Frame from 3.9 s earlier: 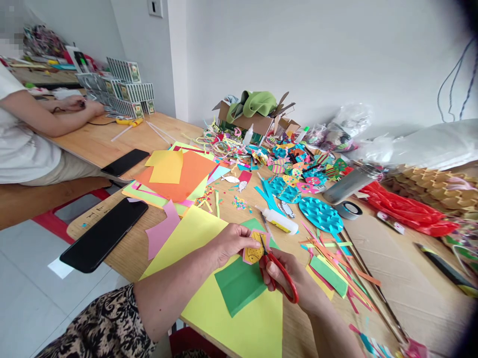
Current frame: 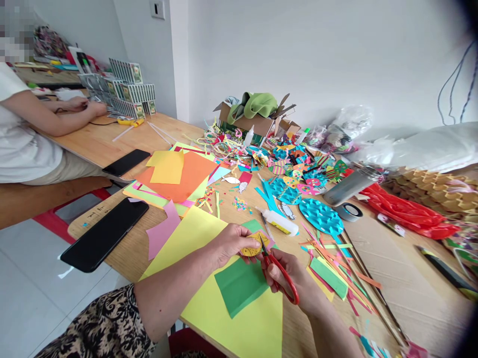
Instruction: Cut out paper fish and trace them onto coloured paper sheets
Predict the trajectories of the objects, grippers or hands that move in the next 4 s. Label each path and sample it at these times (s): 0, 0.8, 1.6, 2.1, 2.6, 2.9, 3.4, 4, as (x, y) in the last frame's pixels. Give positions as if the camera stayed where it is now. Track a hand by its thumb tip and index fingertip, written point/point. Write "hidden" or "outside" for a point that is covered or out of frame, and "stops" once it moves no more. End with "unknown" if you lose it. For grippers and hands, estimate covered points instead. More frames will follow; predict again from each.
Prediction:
yellow paper fish on pink backing: (252, 246) (253, 244) (258, 245) (261, 244) (263, 247) (263, 249) (263, 252) (263, 255)
left hand: (264, 245)/(260, 246) (263, 238)/(253, 237) (262, 237)/(254, 238) (263, 236)/(255, 236) (265, 240)/(256, 239) (264, 239)/(256, 240) (263, 242)/(256, 242) (261, 244)/(254, 245)
right hand: (267, 265)/(264, 269) (266, 265)/(265, 271) (270, 258)/(266, 272) (266, 263)/(265, 273) (266, 274)/(263, 274) (265, 278)/(263, 272) (266, 278)/(266, 275) (262, 287)/(263, 276)

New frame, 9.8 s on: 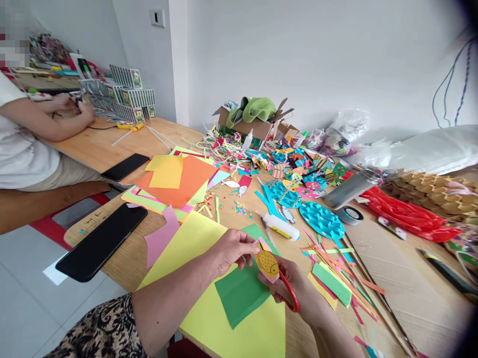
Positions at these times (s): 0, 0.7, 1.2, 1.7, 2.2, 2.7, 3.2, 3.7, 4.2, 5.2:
red-handled scissors: (282, 276) (281, 277) (281, 278) (280, 277) (281, 278) (281, 278) (280, 278) (280, 272) (275, 270) (274, 269)
yellow paper fish on pink backing: (267, 264) (267, 265) (266, 267) (265, 266) (265, 268) (264, 268) (264, 268) (256, 260) (251, 257) (253, 258)
right hand: (256, 282)/(264, 276) (255, 282)/(261, 277) (256, 283)/(260, 277) (256, 282)/(266, 278) (258, 284)/(265, 278) (258, 283)/(268, 281) (262, 285)/(271, 280) (257, 276)/(269, 275) (253, 273)/(267, 275) (255, 264)/(263, 274)

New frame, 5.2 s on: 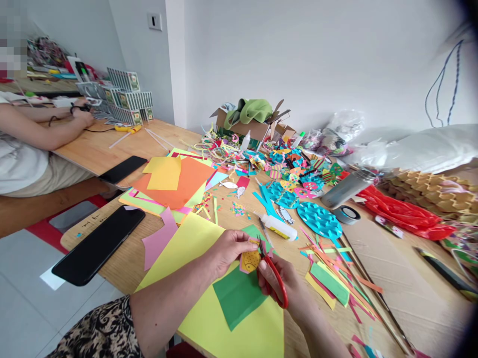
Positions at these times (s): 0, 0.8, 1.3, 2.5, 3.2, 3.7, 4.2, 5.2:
yellow paper fish on pink backing: (250, 259) (251, 259) (245, 245) (246, 243) (246, 243) (246, 243) (248, 246) (246, 233)
right hand: (253, 265)/(261, 275) (253, 265)/(260, 273) (256, 265)/(260, 280) (258, 264)/(266, 285) (257, 269)/(266, 286) (258, 269)/(266, 286) (260, 266)/(268, 283) (252, 261)/(260, 275)

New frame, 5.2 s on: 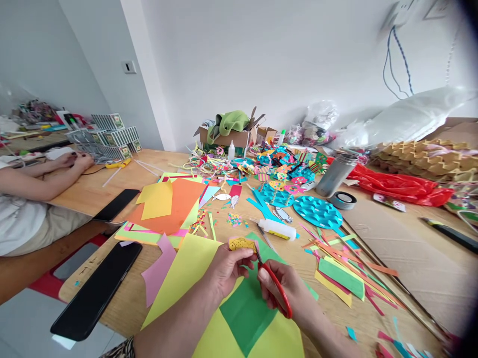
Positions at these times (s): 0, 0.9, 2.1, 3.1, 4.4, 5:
right hand: (252, 273)/(264, 286) (252, 274)/(267, 288) (252, 277)/(270, 288) stops

